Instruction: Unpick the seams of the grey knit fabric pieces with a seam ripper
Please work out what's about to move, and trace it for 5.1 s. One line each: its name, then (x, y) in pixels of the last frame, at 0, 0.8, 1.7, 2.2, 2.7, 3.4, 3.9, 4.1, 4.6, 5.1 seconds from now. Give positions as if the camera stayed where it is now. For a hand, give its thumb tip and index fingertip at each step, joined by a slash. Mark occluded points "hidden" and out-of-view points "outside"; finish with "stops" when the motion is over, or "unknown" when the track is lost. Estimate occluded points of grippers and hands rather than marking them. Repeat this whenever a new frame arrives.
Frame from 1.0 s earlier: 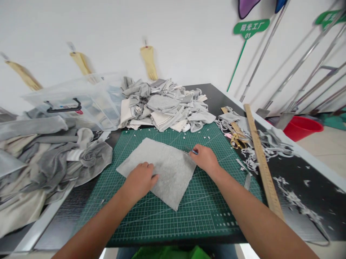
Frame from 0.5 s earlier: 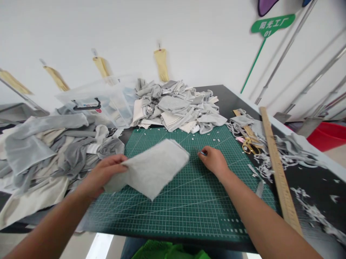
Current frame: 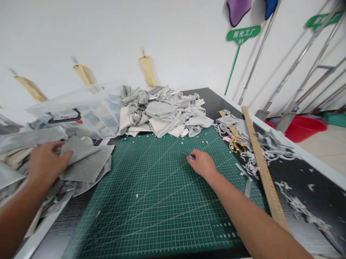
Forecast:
large angular grey knit fabric piece: hidden (160, 117) (175, 163) (161, 165) (164, 167) (165, 157) (164, 157) (163, 157) (160, 155) (164, 159)
small blue-handled seam ripper: (191, 157) (189, 158) (196, 153) (191, 157) (186, 164) (204, 148) (232, 140) (228, 140) (206, 152) (195, 162)
left hand: (84, 148)/(80, 140) (165, 119)/(166, 116) (159, 165)/(159, 164) (141, 155)/(144, 152) (151, 166)/(153, 155) (144, 164)/(145, 157) (128, 156)/(127, 150) (127, 154)/(125, 150) (164, 184)/(161, 180) (145, 196)/(145, 200)
right hand: (189, 157)/(192, 159) (190, 158)/(191, 159) (192, 154)/(191, 155) (188, 158)/(194, 161) (179, 165)/(185, 168) (197, 148)/(200, 154) (231, 135)/(234, 142) (228, 135)/(230, 140) (195, 150)/(199, 149) (196, 163)/(196, 165)

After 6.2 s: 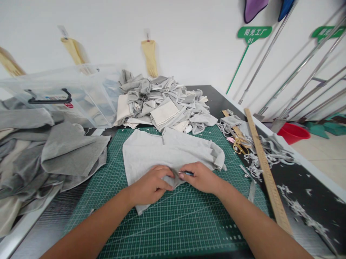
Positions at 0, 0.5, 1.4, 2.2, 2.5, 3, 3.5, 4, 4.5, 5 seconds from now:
small blue-handled seam ripper: (187, 173) (188, 182) (186, 178) (186, 179) (185, 179) (185, 179) (184, 180) (183, 180) stops
left hand: (165, 188)/(175, 193) (169, 186)/(172, 186) (170, 193)/(176, 191) (171, 189)/(176, 189) (171, 189)/(176, 189) (170, 189)/(176, 189) (170, 189)/(177, 189) (168, 189)/(175, 189) stops
right hand: (182, 174)/(180, 177) (181, 189)/(182, 188) (182, 178)/(194, 187) (181, 177)/(189, 184) (181, 178)/(188, 183) (181, 178)/(188, 184) (180, 178)/(187, 182) (179, 179)/(187, 182) (177, 180)/(186, 182) (176, 180)/(186, 181)

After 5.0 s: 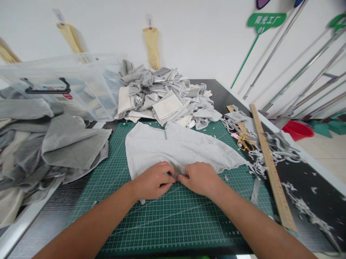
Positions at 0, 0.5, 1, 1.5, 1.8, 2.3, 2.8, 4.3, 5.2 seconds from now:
small blue-handled seam ripper: (184, 176) (184, 175) (184, 176) (184, 176) (184, 176) (183, 175) (181, 163) (184, 171) (184, 171)
right hand: (179, 175)/(189, 176) (179, 175)/(189, 176) (179, 175)/(189, 175) (177, 175)/(189, 175) (177, 175)/(189, 174) (177, 175)/(189, 174) (176, 161)/(189, 170) (178, 173)/(190, 177) (178, 173)/(189, 176)

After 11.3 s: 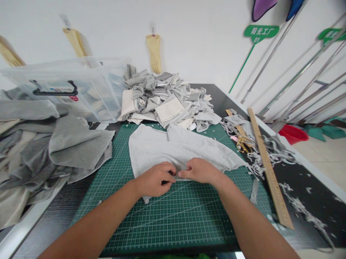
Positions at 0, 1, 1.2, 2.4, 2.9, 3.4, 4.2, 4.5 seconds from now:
left hand: (171, 182)/(179, 185) (171, 183)/(179, 185) (170, 183)/(179, 186) (168, 181)/(177, 184) (169, 183)/(174, 179) stops

